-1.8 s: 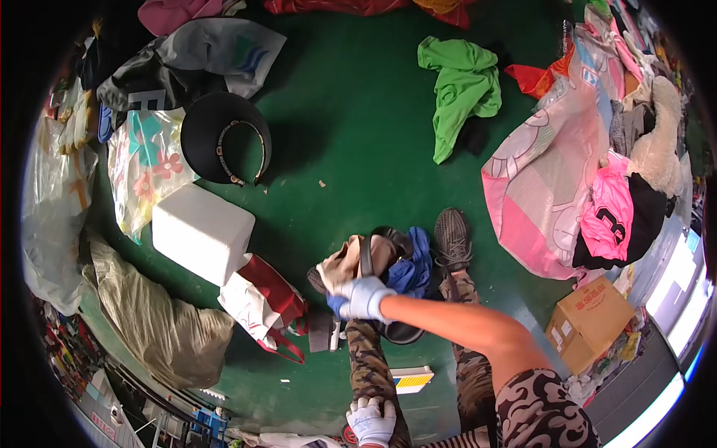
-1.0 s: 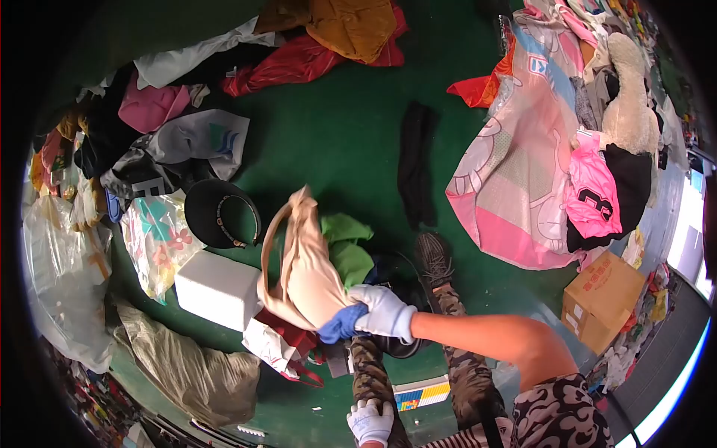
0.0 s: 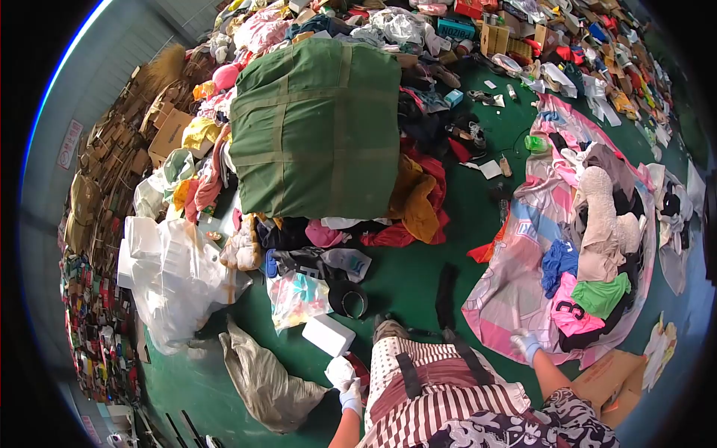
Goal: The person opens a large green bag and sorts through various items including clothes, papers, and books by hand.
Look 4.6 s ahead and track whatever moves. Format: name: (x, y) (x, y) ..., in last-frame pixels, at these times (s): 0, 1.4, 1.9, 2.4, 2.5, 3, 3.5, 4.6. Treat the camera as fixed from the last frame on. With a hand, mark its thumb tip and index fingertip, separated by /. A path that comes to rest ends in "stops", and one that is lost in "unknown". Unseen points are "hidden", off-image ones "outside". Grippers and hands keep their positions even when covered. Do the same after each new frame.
large green canvas bag: (316, 129) (316, 129) (316, 129) (312, 128) (314, 127) (321, 131) (348, 140) (364, 176)
left hand: (355, 382)/(354, 379) (266, 110)/(252, 107) (279, 116)/(267, 113) (275, 123)/(267, 120) (274, 124)/(266, 120) (279, 134)/(270, 127) (282, 155)/(272, 146) (279, 119)/(276, 116)
right hand: (512, 338)/(512, 333) (477, 200)/(479, 204) (312, 66)/(316, 61) (260, 69)/(269, 57) (260, 68)/(269, 58) (268, 66)/(277, 64) (316, 73)/(328, 73) (367, 72)/(372, 71)

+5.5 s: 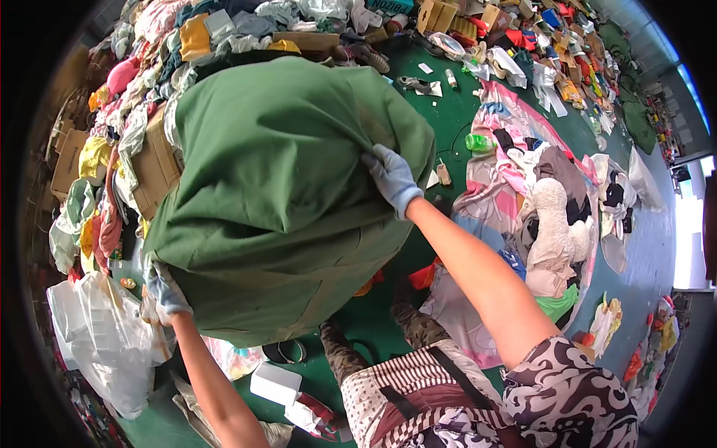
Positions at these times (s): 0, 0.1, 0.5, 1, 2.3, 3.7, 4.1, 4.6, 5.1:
large green canvas bag: (291, 196) (301, 200) (370, 220) (420, 292) (399, 384) (402, 392) stops
white rope: hidden hidden hidden hidden (424, 407) (424, 407) (424, 407) (470, 402) (474, 411)
left hand: (154, 258)/(159, 251) (173, 261)/(175, 257) (344, 290)/(322, 278) (411, 418)/(399, 402) (417, 442)/(398, 440) outside outside outside outside
right hand: (365, 154)/(368, 151) (394, 162)/(397, 161) (493, 212)/(492, 202) (504, 356)/(507, 349) outside (486, 395)/(478, 393) (494, 376)/(493, 363) (495, 390)/(492, 380) (484, 423)/(484, 425)

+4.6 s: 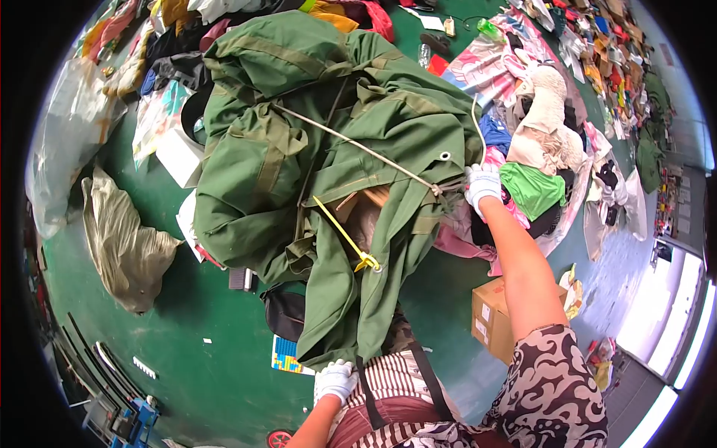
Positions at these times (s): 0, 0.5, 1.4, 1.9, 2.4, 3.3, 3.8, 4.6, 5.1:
large green canvas bag: (336, 168) (335, 168) (335, 158) (340, 157) (340, 157) (308, 151) (314, 151) (330, 152) (330, 152)
white rope: (431, 187) (438, 191) (511, 296) (418, 262) (364, 242) outside (203, 70) (271, 111) (295, 178)
left hand: (357, 375)/(351, 370) (338, 363)/(338, 360) (321, 330)/(317, 314) unknown
right hand: (472, 189)/(468, 172) (451, 228)/(449, 242) (632, 305)/(644, 293) unknown

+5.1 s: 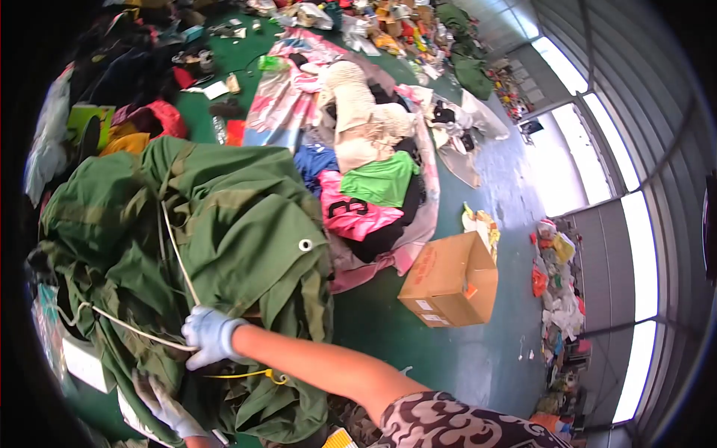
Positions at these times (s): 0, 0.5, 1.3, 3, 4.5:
large green canvas bag: (196, 274) (196, 274) (198, 291) stops
white rope: (168, 340) (227, 364) (263, 246) outside (186, 289)
left hand: (158, 382)/(142, 371) (299, 410)/(321, 419) (216, 349)/(219, 350) unknown
right hand: (197, 362)/(203, 341) (321, 356)/(306, 323) (384, 71)/(369, 72) (258, 316)/(240, 309) (336, 270)/(321, 260)

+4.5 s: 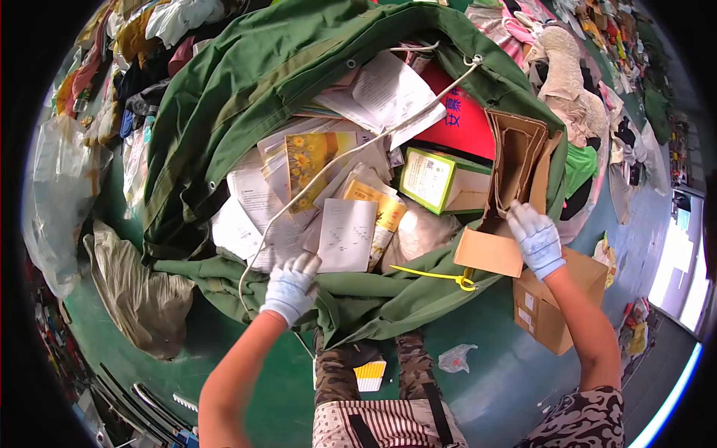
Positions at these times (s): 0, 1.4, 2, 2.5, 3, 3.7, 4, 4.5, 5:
large green canvas bag: (347, 174) (348, 190) stops
folded brown cardboard bundle: (513, 185) (654, 286) (584, 352) (543, 377) hidden hidden hidden hidden hidden
green snack box: (445, 181) (445, 181) (445, 181) (445, 181) (445, 181) (432, 171) (448, 173) (457, 208) (464, 207)
left hand: (313, 286)/(313, 260) (346, 432)/(345, 423) (289, 400)/(292, 399) (418, 380)/(415, 370) (419, 404)/(415, 399) (438, 378)/(434, 376) (424, 373)/(422, 370) (440, 180)/(417, 169) (512, 250)/(503, 243)
right hand: (521, 231)/(515, 213) (651, 336)/(656, 321) (470, 445)/(470, 447) (565, 346)/(562, 348) unknown

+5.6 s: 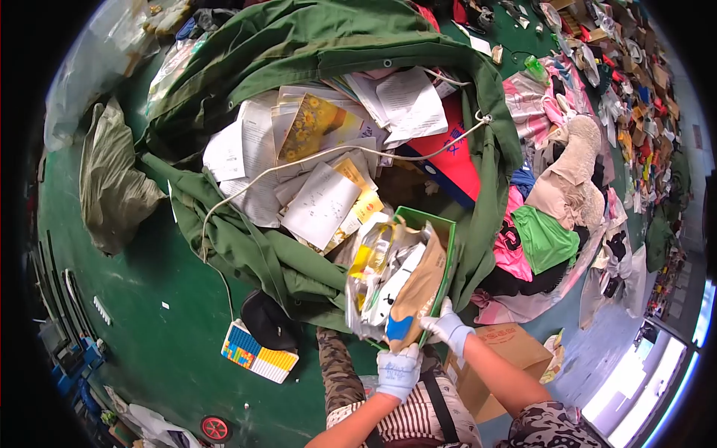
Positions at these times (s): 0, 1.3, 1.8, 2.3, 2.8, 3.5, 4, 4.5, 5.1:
green snack box: (403, 278) hidden hidden (631, 159) stops
knotted white plastic bag of clothes: (380, 240) (380, 240) (363, 255) (385, 279) (443, 437) outside outside outside (543, 447)
left hand: (419, 355)/(415, 352) (364, 307)/(361, 274) (349, 356)/(342, 345) (348, 353)/(349, 336) outside/(412, 413) outside outside outside outside
right hand: (420, 322)/(441, 298) (622, 243)/(616, 241) (383, 248)/(390, 244) (375, 336)/(378, 327) outside outside outside outside outside

